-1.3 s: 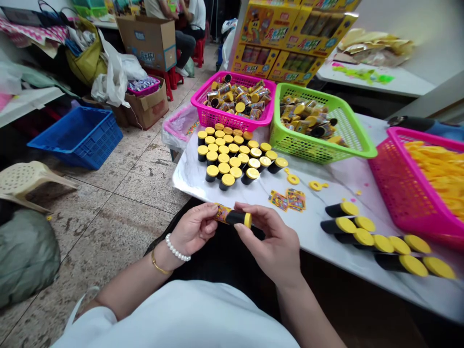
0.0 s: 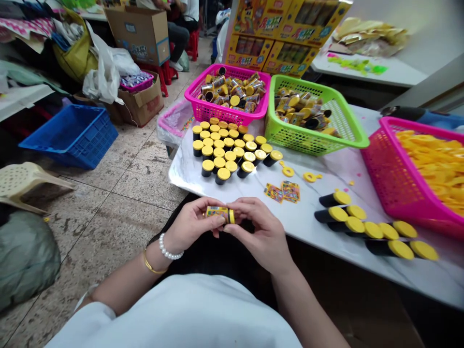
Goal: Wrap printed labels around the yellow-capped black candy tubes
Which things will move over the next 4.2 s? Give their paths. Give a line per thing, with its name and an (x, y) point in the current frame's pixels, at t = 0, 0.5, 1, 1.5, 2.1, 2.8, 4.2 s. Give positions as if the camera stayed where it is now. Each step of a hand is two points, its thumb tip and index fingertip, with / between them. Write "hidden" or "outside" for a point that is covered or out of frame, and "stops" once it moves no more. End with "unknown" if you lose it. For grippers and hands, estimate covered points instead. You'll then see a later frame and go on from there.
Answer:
yellow-capped black tube: (222, 215) (230, 217) (230, 224) (231, 220) (233, 216) hidden hidden
colorful printed label sleeve: (217, 214) (226, 216) (226, 221) (228, 216) (231, 215) hidden hidden
left hand: (226, 219)/(225, 209) (236, 221)/(236, 211) (236, 221)/(235, 219) (231, 214)/(229, 218) (234, 208)/(230, 220) (210, 212)/(211, 216) (225, 222)/(221, 224)
right hand: (229, 226)/(230, 209) (236, 222)/(238, 215) (241, 225)/(241, 220) (239, 225)/(240, 217) (228, 232)/(237, 200) (297, 143)/(299, 140) (273, 192)/(272, 188)

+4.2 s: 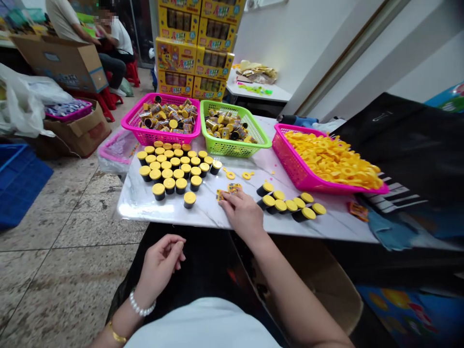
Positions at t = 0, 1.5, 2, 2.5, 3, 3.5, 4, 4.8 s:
yellow-capped black tube: (189, 200) (189, 200) (189, 200) (191, 203) (191, 222) (195, 219) (192, 226) (185, 235)
colorful printed label sleeve: (223, 194) (176, 235) (172, 235) (167, 236) (170, 230) (172, 227) (171, 230) (173, 236)
left hand: (185, 241)/(185, 244) (174, 240)/(173, 241) (174, 241)/(172, 242) (167, 231)/(168, 234) (169, 230)/(171, 231) (170, 226)/(171, 225) (167, 224)/(171, 228) (181, 241)/(181, 229)
right hand: (221, 198)/(221, 195) (185, 237)/(187, 246) (179, 239)/(180, 248) (184, 208)/(189, 197) (183, 226)/(187, 217) (191, 220)/(192, 212) (181, 234)/(191, 221) (193, 241)/(186, 230)

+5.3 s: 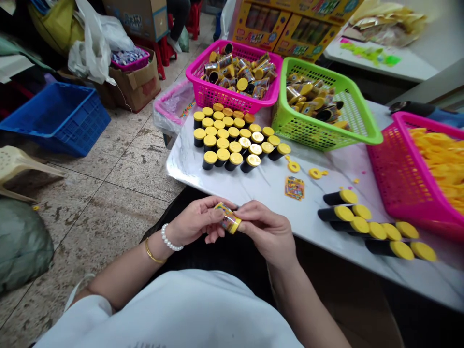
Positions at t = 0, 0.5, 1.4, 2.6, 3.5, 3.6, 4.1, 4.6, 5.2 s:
yellow-capped black tube: (251, 162) (251, 162) (251, 162) (251, 162) (251, 162) (251, 162) (251, 162) (251, 162) (238, 185)
colorful printed label sleeve: hidden hidden hidden (229, 209) (257, 199) (247, 199) (233, 203) (216, 200) (218, 186)
colorful printed label sleeve: hidden hidden hidden (232, 202) (255, 190) stops
left hand: (228, 210)/(229, 213) (230, 203)/(226, 216) (235, 214)/(236, 217) (231, 201)/(223, 213) (231, 197)/(229, 203) (224, 203)/(222, 210) (225, 205)/(224, 205) (214, 197)/(206, 200) (216, 186)/(206, 189)

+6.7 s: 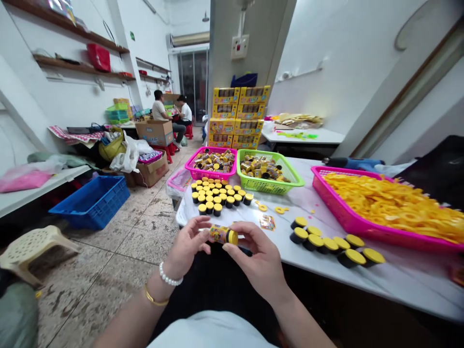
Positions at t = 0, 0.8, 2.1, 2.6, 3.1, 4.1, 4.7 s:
yellow-capped black tube: (225, 235) (229, 235) (222, 249) (255, 173) hidden hidden hidden
colorful printed label sleeve: (219, 234) (224, 231) (223, 248) (254, 172) hidden hidden hidden
colorful printed label sleeve: (244, 229) (244, 229) (244, 229) (244, 229) (243, 228) (242, 227) (218, 267)
left hand: (213, 230)/(212, 224) (239, 242)/(231, 228) (219, 235)/(223, 250) (216, 234)/(223, 245) (204, 227)/(204, 232) (226, 241)/(225, 249) (213, 243)/(213, 249)
right hand: (226, 240)/(230, 231) (246, 243)/(240, 240) (227, 246)/(225, 235) (249, 182)/(257, 171) (224, 214)/(225, 212) (243, 224)/(244, 230) (214, 252)/(216, 254)

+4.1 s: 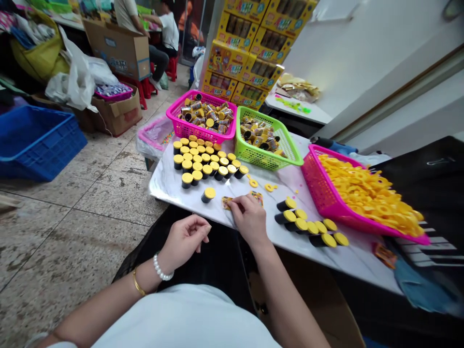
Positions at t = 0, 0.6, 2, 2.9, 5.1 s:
colorful printed label sleeve: (228, 203) (197, 248) (183, 234) (185, 217) hidden
left hand: (213, 226)/(208, 231) (196, 226)/(194, 230) (176, 234)/(176, 236) (180, 218)/(181, 220) unknown
right hand: (232, 201)/(231, 207) (195, 235)/(196, 234) (181, 238)/(181, 241) (211, 206)/(211, 195) unknown

